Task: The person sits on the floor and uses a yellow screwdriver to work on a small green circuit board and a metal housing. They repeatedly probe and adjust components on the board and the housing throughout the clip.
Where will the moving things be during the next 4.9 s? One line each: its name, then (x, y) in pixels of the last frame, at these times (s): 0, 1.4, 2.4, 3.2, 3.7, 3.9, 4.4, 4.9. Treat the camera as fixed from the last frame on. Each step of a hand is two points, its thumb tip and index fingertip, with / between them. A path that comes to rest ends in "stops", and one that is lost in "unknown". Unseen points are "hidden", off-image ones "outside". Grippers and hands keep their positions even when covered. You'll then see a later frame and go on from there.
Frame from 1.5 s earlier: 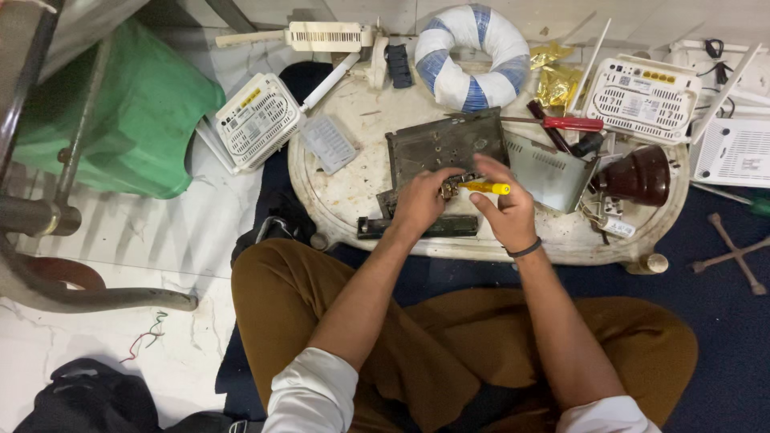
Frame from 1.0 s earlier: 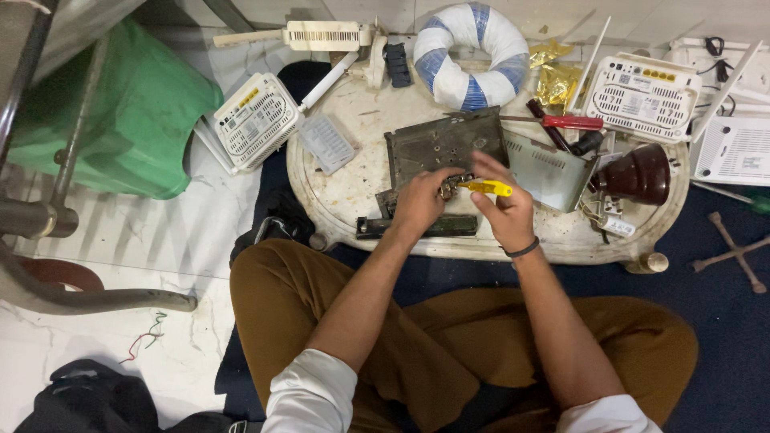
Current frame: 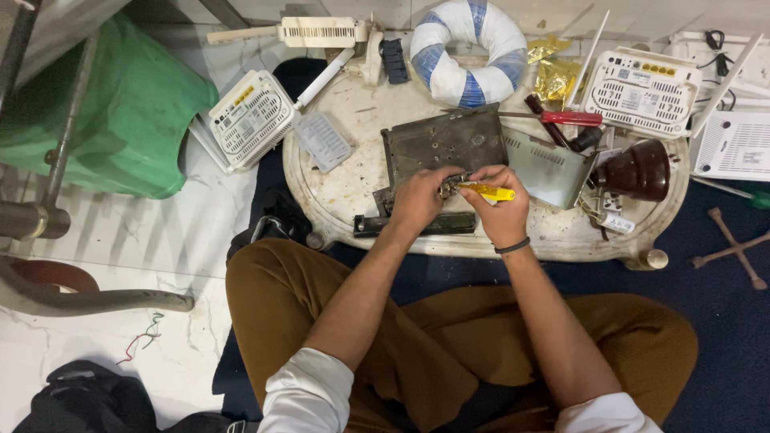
yellow screwdriver: (486, 190) (483, 191) (496, 182) (493, 182) (480, 187) (487, 188) (494, 186) (532, 168)
right hand: (461, 188)/(483, 181) (460, 194)/(475, 186) (475, 184)/(473, 173) (471, 185)/(470, 175) (460, 190)/(461, 179) (466, 189)/(464, 182) (475, 186)/(471, 179) (514, 173)/(508, 165)

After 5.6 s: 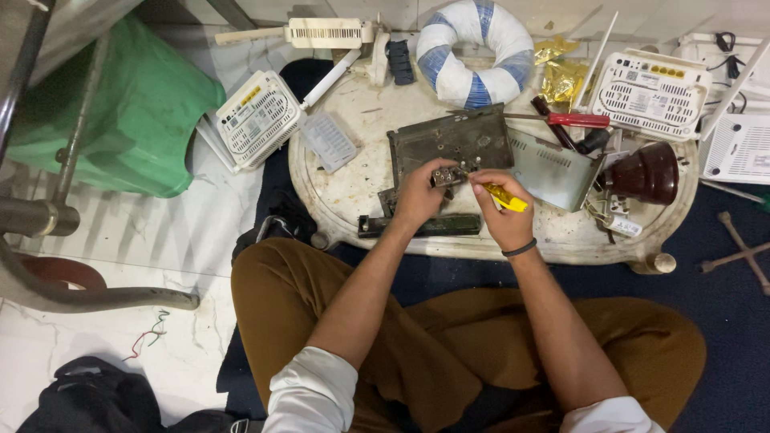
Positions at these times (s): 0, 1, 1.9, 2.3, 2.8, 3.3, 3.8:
yellow screwdriver: (497, 194) (476, 207) (486, 205) stops
right hand: (475, 186)/(477, 179) (456, 197)/(455, 182) (465, 190)/(465, 178) (467, 188)/(468, 176) (467, 187)/(468, 180) stops

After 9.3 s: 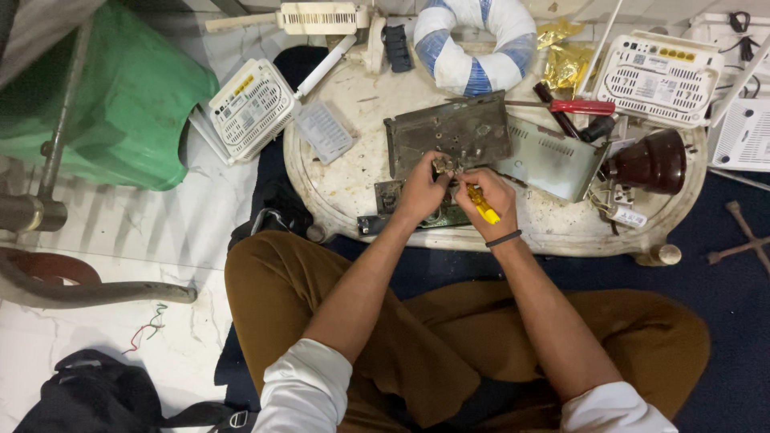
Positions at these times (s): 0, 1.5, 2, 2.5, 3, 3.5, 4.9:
yellow screwdriver: (478, 200) (489, 193) (496, 190) (491, 192) (489, 196) (494, 196) (495, 191)
left hand: (450, 172)/(447, 158) (438, 161)/(440, 162) (443, 166)/(438, 154) (444, 167)/(440, 156) (444, 170)/(442, 161) (442, 166)/(441, 160) (450, 177)/(446, 164)

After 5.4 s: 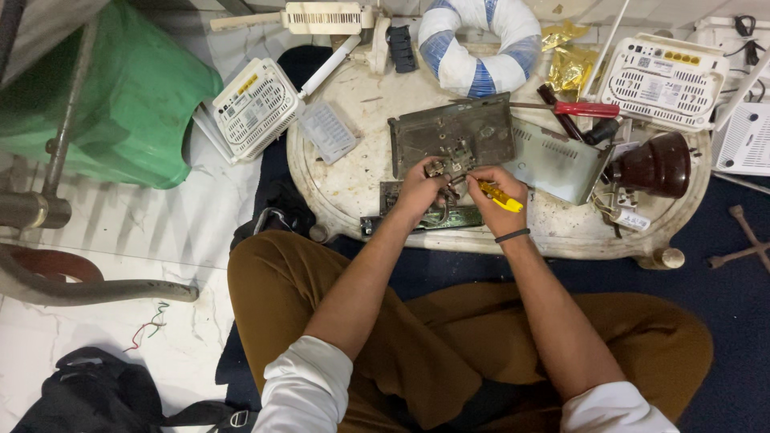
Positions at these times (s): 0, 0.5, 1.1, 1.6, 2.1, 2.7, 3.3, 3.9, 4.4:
yellow screwdriver: (494, 192) (503, 185) stops

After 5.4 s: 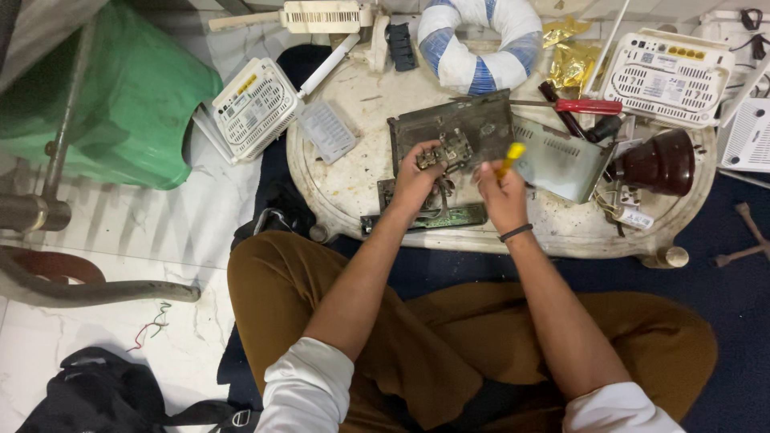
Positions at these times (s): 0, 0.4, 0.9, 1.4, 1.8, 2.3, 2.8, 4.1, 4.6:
yellow screwdriver: (507, 166) (485, 164) (486, 164) (482, 166) (487, 166) (486, 166) (486, 164) (494, 166) (492, 166)
small green circuit board: (444, 153) (447, 157) (451, 157) (449, 157) (454, 160) stops
left hand: (445, 165)/(442, 145) (453, 165)/(450, 146) (457, 167)/(454, 146) (451, 166)/(447, 151) (456, 166)/(453, 162) (456, 168)/(452, 167) (454, 181)/(455, 158) (439, 160)/(454, 147) (433, 154)/(446, 152)
right hand: (482, 163)/(476, 177) (463, 175)/(467, 171) (466, 177)/(466, 179) (463, 180)/(465, 181) (467, 180)/(469, 180) (467, 178)/(470, 179) (466, 178)/(468, 177) (472, 175)/(474, 168) (473, 174)/(474, 171)

